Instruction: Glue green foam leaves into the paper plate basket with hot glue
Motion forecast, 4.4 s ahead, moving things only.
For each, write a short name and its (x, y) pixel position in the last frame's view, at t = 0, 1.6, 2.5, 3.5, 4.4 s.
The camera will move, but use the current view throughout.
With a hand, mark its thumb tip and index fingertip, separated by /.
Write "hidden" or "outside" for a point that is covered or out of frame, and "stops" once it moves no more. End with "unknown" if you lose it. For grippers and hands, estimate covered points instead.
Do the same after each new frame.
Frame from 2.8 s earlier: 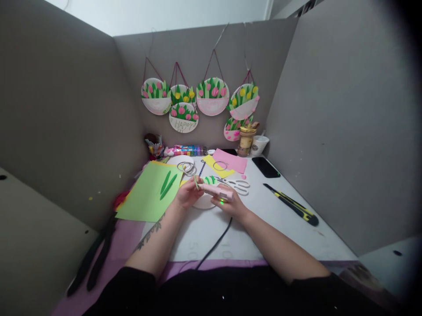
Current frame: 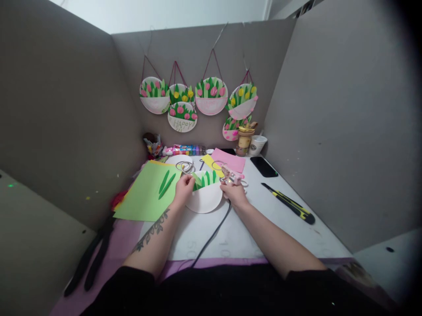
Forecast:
left hand: (195, 180)/(194, 183) (198, 188)/(197, 190) (196, 188)/(201, 187) (183, 175)/(185, 170) (179, 182)/(181, 182)

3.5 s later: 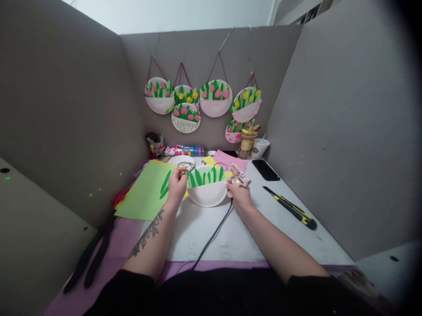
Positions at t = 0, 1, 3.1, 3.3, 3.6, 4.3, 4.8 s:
light green foam leaf: hidden hidden (179, 177) (183, 172) (193, 173) stops
left hand: (186, 175)/(188, 171) (181, 182)/(183, 182) (176, 179)/(176, 178) (181, 173)/(181, 173) (193, 176)/(192, 177) (194, 182)/(196, 185) (194, 182)/(195, 184)

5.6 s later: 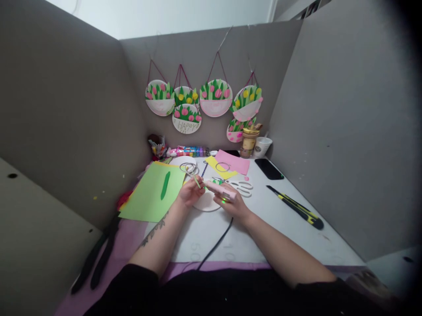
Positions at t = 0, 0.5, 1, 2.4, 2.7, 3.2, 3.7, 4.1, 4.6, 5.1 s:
pink hot glue gun: (221, 190) (218, 194) (218, 194) (215, 198) (236, 178) stops
white paper plate basket with green leaves: (207, 195) (207, 195) (207, 195) (207, 195) (207, 195) (208, 192) (207, 187) stops
light green foam leaf: (197, 183) (197, 185) (197, 186) (193, 181) (188, 178) (190, 179) (183, 173) (191, 174) (194, 176) (195, 176)
left hand: (200, 180)/(197, 181) (200, 183)/(198, 183) (200, 183)/(198, 184) (197, 178)/(193, 180) (190, 175)/(186, 178) (192, 177)/(188, 179) (183, 171)/(179, 176) (189, 175)/(191, 176) (194, 181)/(196, 183) (195, 185)/(196, 187)
right hand: (215, 197)/(218, 196) (213, 199)/(216, 200) (213, 199)/(217, 201) (211, 204)/(211, 203) (224, 183)/(227, 180) (224, 188)/(228, 183) (226, 185)/(230, 181) stops

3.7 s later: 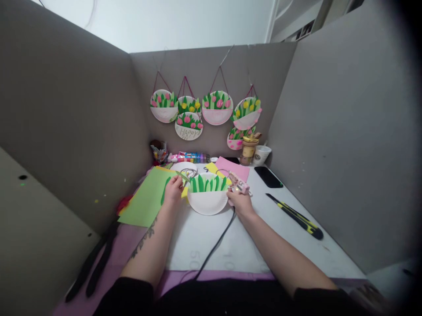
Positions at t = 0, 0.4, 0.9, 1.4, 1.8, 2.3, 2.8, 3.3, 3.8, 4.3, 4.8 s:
pink hot glue gun: (239, 185) (239, 184) (238, 184) (238, 184) (238, 185) (238, 185) (239, 185) (240, 184) (241, 183) (246, 182) (248, 181)
white paper plate basket with green leaves: (208, 193) (208, 192) (210, 192) (210, 192) (209, 192) (209, 192) (209, 192) (210, 191) (210, 190) (213, 186) (216, 183)
light green foam leaf: (184, 178) (193, 180) (195, 182) (196, 182) (196, 183) (196, 183) (196, 183) hidden hidden hidden hidden
left hand: (184, 176)/(180, 181) (191, 180)/(192, 181) (195, 187)/(197, 189) (195, 190)/(197, 193) (196, 190)/(196, 193) (197, 190)/(195, 193) (197, 190)/(199, 190) (192, 193)/(201, 191) (192, 187)/(193, 181) (205, 188)/(196, 179) (197, 182)/(194, 181)

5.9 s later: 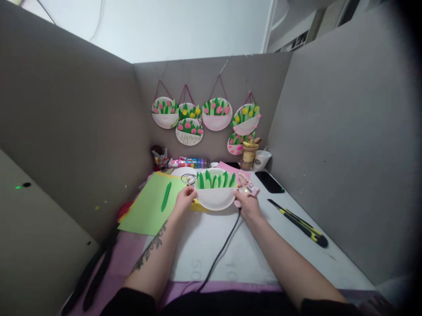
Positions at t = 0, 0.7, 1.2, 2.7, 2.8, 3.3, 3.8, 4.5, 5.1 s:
white paper plate basket with green leaves: (216, 189) (218, 191) (216, 193) (213, 197) (214, 197) (213, 196) (214, 197) (214, 196) (216, 190)
left hand: (197, 192)/(196, 193) (162, 192)/(157, 196) (163, 185)/(160, 185) (164, 193)/(160, 193) (161, 195)/(158, 196) (169, 197)/(163, 198) (159, 191)/(157, 194) (169, 196)/(163, 191) (204, 197)/(200, 198)

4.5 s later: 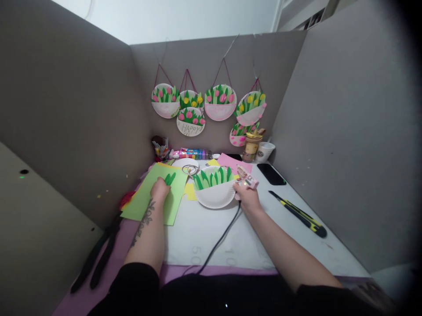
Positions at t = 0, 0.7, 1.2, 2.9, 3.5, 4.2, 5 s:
pink hot glue gun: (246, 179) (250, 179) (247, 180) (259, 171) (254, 172) (223, 183) (228, 181)
white paper plate basket with green leaves: (215, 187) (217, 181) (154, 154) (217, 193) (211, 200) stops
small pink foam tulip: hidden hidden hidden hidden hidden (215, 189) (199, 196)
left hand: (169, 187)/(164, 181) (204, 188)/(201, 189) (163, 172)/(165, 170) (204, 198)/(199, 199) (195, 204)/(190, 209) (213, 191)/(213, 194) (200, 196)/(193, 200)
right hand: (234, 184)/(238, 179) (238, 181)/(242, 179) (242, 182)/(243, 177) (254, 178)/(256, 175) (250, 178)/(252, 175) (217, 187)/(218, 184) (224, 187)/(224, 184)

